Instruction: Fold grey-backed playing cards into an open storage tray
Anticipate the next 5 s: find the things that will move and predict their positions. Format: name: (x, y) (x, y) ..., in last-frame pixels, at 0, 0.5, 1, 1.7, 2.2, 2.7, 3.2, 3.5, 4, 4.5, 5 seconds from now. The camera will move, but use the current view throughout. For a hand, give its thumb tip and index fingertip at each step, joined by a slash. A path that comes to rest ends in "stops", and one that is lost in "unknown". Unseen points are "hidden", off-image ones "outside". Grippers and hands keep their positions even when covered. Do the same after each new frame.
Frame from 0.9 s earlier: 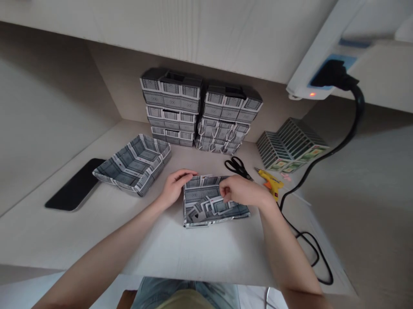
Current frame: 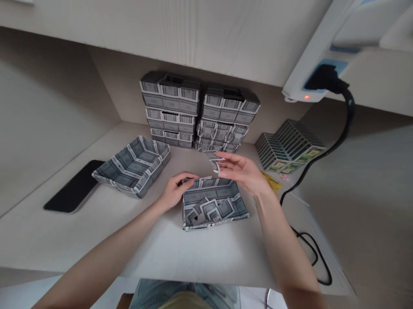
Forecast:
folded grey-backed card: (214, 160) (207, 174) (203, 168) (213, 171) (219, 173) (210, 179) (210, 179) (209, 179) (206, 179) stops
left hand: (195, 180)/(199, 180) (195, 181)/(199, 179) (193, 181)/(198, 178) (195, 188)/(202, 185) (196, 188)/(204, 184) (195, 188)/(201, 188) stops
right hand: (221, 175)/(217, 155) (211, 174)/(215, 171) (208, 170)/(209, 165) (222, 169)/(216, 169) (227, 171)/(223, 171) (211, 179)/(208, 178) stops

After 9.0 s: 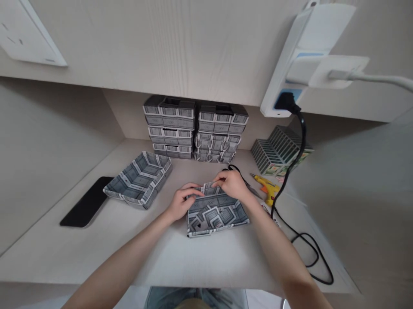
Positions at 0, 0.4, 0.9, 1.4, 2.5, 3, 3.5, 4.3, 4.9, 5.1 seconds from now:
right hand: (216, 183)/(213, 185) (218, 184)/(216, 187) (221, 185)/(219, 189) (221, 187)/(213, 192) (213, 189)/(209, 193) (212, 189)/(209, 192) (213, 191)/(208, 192) (216, 188)/(213, 191) (215, 187)/(212, 188) (219, 186)/(215, 189)

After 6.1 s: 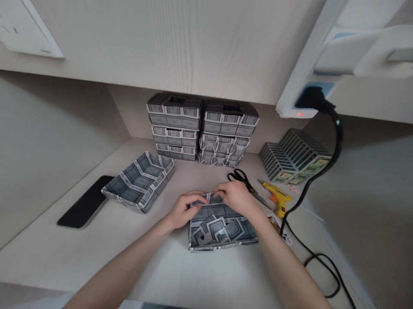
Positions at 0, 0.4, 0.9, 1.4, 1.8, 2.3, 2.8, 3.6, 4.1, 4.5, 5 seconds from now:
grey playing-card tray: (221, 223) (220, 224) (221, 225) (222, 225) (222, 225) (220, 226) (219, 226) (208, 215) stops
folded grey-backed card: hidden hidden hidden (217, 231) (217, 231) (217, 231) (211, 224) (217, 190) (230, 171) (229, 180) (227, 183)
left hand: (201, 206)/(209, 207) (202, 206)/(210, 208) (203, 207)/(211, 208) (202, 206)/(212, 201) (203, 205)/(213, 200) (201, 209)/(212, 201) (199, 203)/(210, 200) (189, 194)/(198, 193) stops
right hand: (219, 193)/(215, 195) (217, 196)/(214, 197) (221, 197)/(218, 199) (232, 197)/(226, 198) (237, 195)/(227, 198) (218, 224)/(212, 214) (215, 221)/(212, 219) (222, 186)/(221, 188) (232, 178)/(228, 168) (227, 178)/(225, 177) (228, 185)/(229, 188)

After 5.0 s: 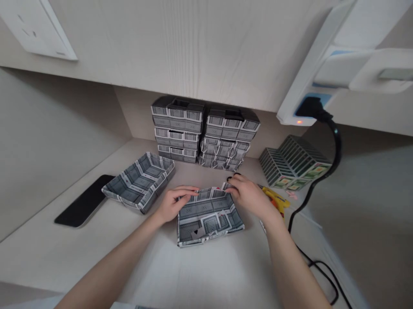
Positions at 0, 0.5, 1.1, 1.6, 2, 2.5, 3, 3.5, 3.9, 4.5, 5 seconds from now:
folded grey-backed card: (227, 185) (225, 187) (219, 189) (220, 190) (219, 190) (219, 191) (219, 191) (220, 192) (221, 192) (225, 196) (224, 196)
left hand: (191, 195)/(200, 197) (192, 195)/(199, 197) (192, 196)/(200, 198) (193, 195)/(200, 198) (193, 194)/(199, 198) (193, 194)/(199, 198) (193, 194)/(199, 198) (192, 194)/(199, 197) (192, 196)/(198, 196) (221, 193)/(233, 192) (218, 192)/(229, 193)
right hand: (228, 188)/(229, 191) (225, 188)/(223, 190) (223, 190)/(219, 190) (223, 186)/(218, 188) (220, 185)/(217, 187) (222, 187)/(214, 187) (222, 188)/(216, 188) (222, 196)/(221, 192) (222, 195)/(221, 193) (228, 199)/(229, 200) (230, 198)/(231, 201)

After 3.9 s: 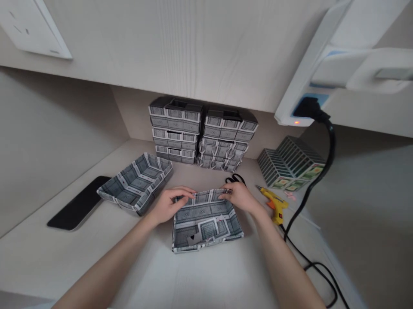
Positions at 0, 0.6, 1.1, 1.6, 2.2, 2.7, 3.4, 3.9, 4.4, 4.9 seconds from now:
folded grey-backed card: (208, 230) (208, 230) (208, 230) (208, 230) (208, 230) (208, 230) (208, 230) (208, 230) (216, 214) (224, 197)
left hand: (189, 198)/(196, 198) (219, 195)/(231, 193) (216, 194)/(227, 194) (216, 194)/(226, 195) (217, 198)/(227, 194) (206, 197)/(199, 199) (209, 197)/(205, 197) (202, 192)/(212, 185) (204, 194)/(214, 188) (204, 195)/(209, 178)
right hand: (220, 197)/(220, 194) (226, 201)/(227, 201) (228, 200)/(229, 203) (233, 196)/(230, 201) (231, 196)/(225, 193) (226, 186)/(225, 193) (228, 180)/(228, 190) (217, 198)/(211, 198) unknown

